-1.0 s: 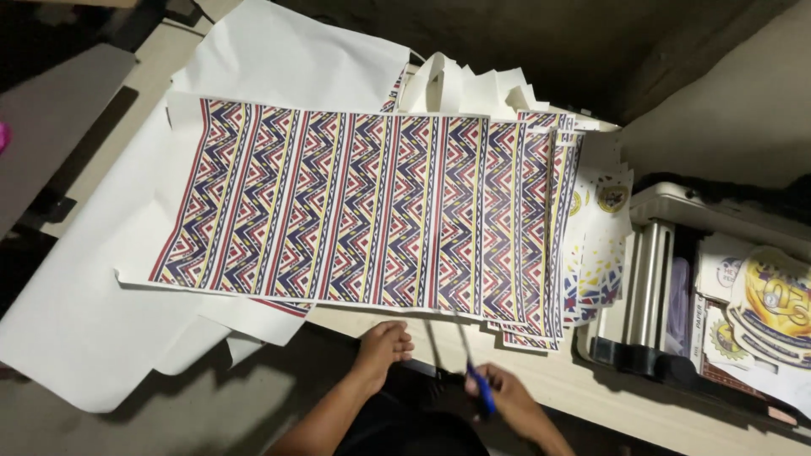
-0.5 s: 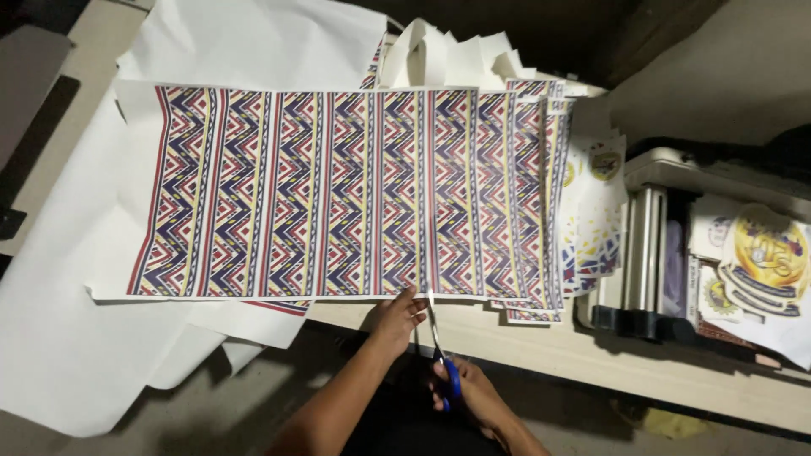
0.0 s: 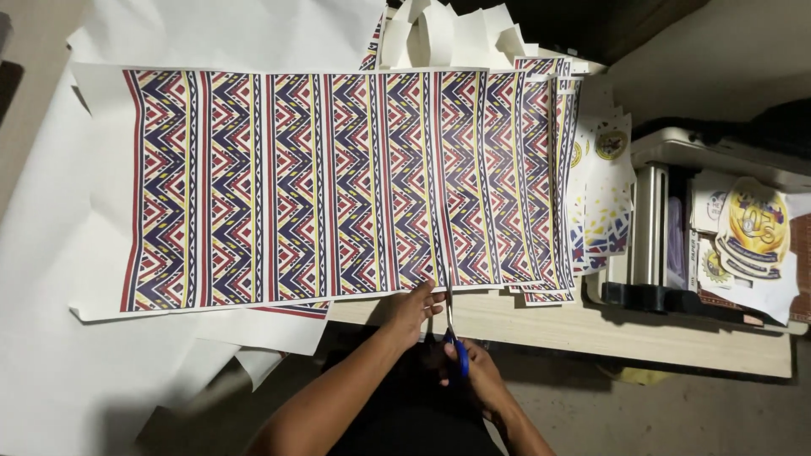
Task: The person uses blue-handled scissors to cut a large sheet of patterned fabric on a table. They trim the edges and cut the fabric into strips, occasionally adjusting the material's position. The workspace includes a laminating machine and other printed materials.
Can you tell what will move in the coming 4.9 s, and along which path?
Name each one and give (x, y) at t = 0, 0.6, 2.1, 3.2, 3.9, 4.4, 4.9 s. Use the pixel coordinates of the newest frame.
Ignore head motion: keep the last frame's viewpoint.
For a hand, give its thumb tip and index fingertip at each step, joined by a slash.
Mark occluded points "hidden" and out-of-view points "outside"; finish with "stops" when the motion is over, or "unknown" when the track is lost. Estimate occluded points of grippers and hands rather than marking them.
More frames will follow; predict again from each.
blue-handled scissors: (454, 338) (456, 337) (454, 293) (450, 247) (448, 221) (450, 229) (445, 224)
left hand: (432, 283)/(435, 286) (428, 281)/(426, 282) (429, 291)/(427, 294) (430, 292)/(429, 296) (442, 311)/(440, 317) (444, 265)/(441, 270) (443, 275)/(431, 279)
right hand: (448, 344)/(443, 351) (447, 340)/(448, 349) (444, 297)/(444, 310) (439, 254)/(439, 265) (438, 233)/(437, 241) (442, 237)/(439, 244) (438, 225)/(438, 239)

